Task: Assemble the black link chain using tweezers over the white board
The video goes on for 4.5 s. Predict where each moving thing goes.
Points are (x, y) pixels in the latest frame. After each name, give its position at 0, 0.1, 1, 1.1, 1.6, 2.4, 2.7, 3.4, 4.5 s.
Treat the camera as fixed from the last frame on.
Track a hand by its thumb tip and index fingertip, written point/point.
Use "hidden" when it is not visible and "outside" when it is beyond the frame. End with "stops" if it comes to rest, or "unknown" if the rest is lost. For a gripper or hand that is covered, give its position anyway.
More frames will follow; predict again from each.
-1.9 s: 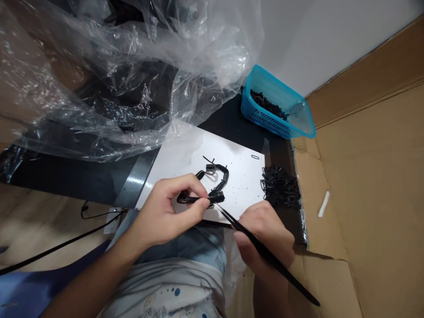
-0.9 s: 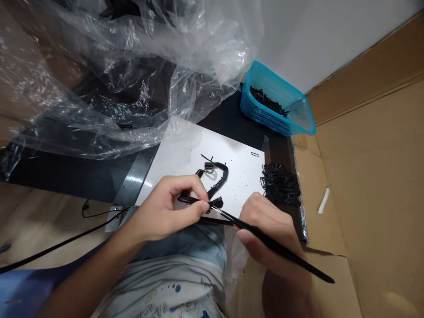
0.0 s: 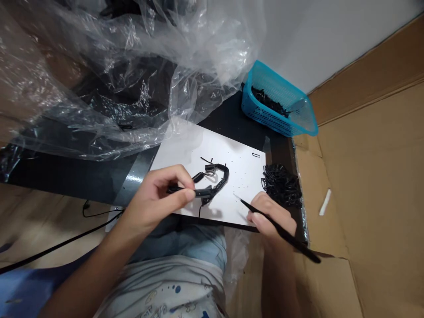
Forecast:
black tweezers: (278, 229) (257, 222) (262, 252) (263, 251) (266, 233) (283, 230) (260, 261) (257, 257) (249, 257)
left hand: (195, 191)/(191, 198) (186, 185)/(185, 192) (198, 200)/(199, 208) (199, 200)/(199, 208) (201, 207)/(198, 214) (197, 201)/(194, 210) (199, 202)/(197, 211) (201, 203)/(200, 211) (202, 201)/(199, 208)
right hand: (247, 210)/(249, 225) (242, 206)/(246, 219) (234, 231)/(240, 246) (235, 229)/(242, 247) (236, 226)/(242, 244) (264, 221)/(262, 238) (233, 246)/(231, 254) (230, 236)/(235, 249) (225, 232)/(231, 248)

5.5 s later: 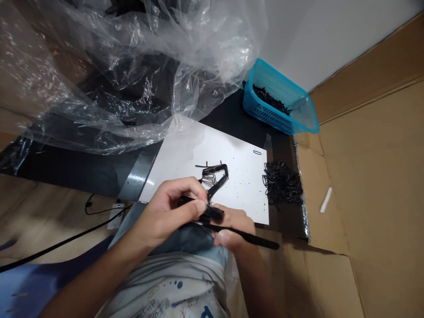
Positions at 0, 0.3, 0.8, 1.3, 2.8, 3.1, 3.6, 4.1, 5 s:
black tweezers: (240, 234) (259, 232) (253, 226) (249, 209) (276, 216) (269, 249) (267, 246) (254, 218) (282, 248)
black link chain: (211, 191) (209, 186) (208, 183) (213, 187) (209, 183) (210, 183) (209, 183) (212, 188) (208, 185)
left hand: (207, 202)/(202, 209) (196, 189)/(194, 195) (193, 185)/(188, 191) (214, 198)/(213, 203) (200, 187)/(203, 187) (199, 190)/(203, 190) (201, 192)/(204, 193) (211, 203)/(208, 208) (191, 185)/(200, 186)
right hand: (217, 229)/(219, 248) (242, 228)/(240, 246) (237, 207)/(244, 221) (252, 215)/(229, 218) (242, 201)/(242, 197) (228, 221)/(234, 219) (226, 220)/(233, 219) (245, 213)/(249, 218) (252, 220)/(261, 217)

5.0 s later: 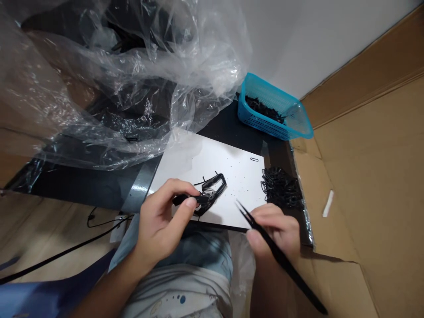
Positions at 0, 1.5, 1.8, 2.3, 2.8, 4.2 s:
black tweezers: (278, 254) (243, 218) (266, 254) (259, 258) (239, 223) (257, 228)
left hand: (190, 195)/(198, 196) (204, 204)/(206, 209) (197, 204)/(201, 208) (197, 206)/(201, 209) (203, 209)/(205, 214) (202, 200)/(205, 201)
right hand: (249, 227)/(257, 224) (237, 222)/(241, 219) (235, 240)/(239, 235) (225, 241)/(229, 237) (232, 226)/(238, 223) (226, 209)/(231, 203)

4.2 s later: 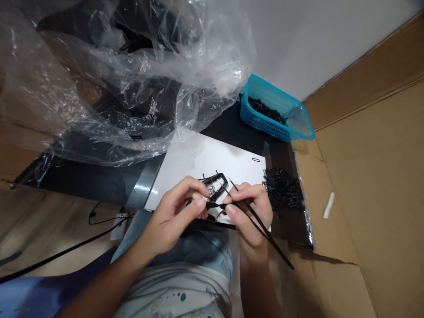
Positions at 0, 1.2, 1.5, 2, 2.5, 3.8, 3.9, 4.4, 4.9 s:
black tweezers: (260, 225) (265, 254) (265, 245) (246, 210) (261, 229) (261, 258) (260, 257) (257, 237) (244, 211)
left hand: (206, 197)/(209, 198) (202, 204)/(208, 203) (203, 207)/(208, 204) (206, 205)/(205, 205) (199, 198)/(198, 199) (203, 205)/(208, 205) (204, 206)/(209, 204) (205, 208)/(208, 207) (202, 208)/(204, 207)
right hand: (229, 207)/(234, 201) (229, 225)/(230, 219) (228, 222)/(233, 220) (245, 209)/(249, 213) (245, 209)/(246, 212) (230, 233)/(230, 233) (229, 231)/(230, 231) (230, 225)/(237, 224) (245, 207)/(248, 210)

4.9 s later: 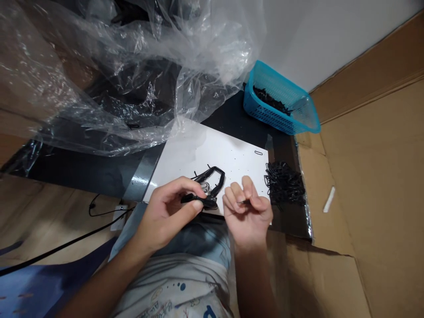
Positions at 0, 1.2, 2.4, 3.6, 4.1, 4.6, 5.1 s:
black tweezers: (246, 204) (242, 216) (265, 249) (283, 227) (275, 262) (260, 254) (256, 220)
left hand: (202, 201)/(204, 200) (208, 201)/(205, 193) (201, 197)/(205, 197) (196, 194)/(198, 199) (198, 194)/(202, 198) (200, 196)/(203, 199) (206, 201)/(201, 208)
right hand: (248, 200)/(250, 204) (215, 201)/(223, 193) (230, 224)/(235, 225) (253, 202)/(260, 202) (240, 228)/(247, 230) (228, 226)/(231, 227) (233, 219)/(241, 218)

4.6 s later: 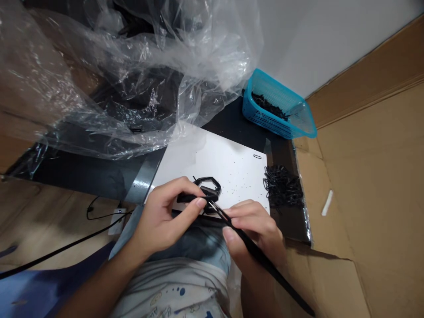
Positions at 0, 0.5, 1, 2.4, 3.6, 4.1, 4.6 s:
black tweezers: (260, 255) (255, 223) (283, 229) (261, 219) (257, 247) (244, 212) (259, 220)
left hand: (201, 198)/(204, 202) (207, 204)/(202, 210) (201, 196)/(198, 201) (209, 193)/(211, 192) (204, 196)/(207, 196) (207, 200)/(207, 201) (199, 190)/(203, 189)
right hand: (229, 228)/(232, 228) (233, 221)/(242, 220) (254, 208)/(264, 210) (239, 194)/(242, 197) (227, 218)/(229, 222) (233, 213)/(239, 211) (243, 201)/(244, 202)

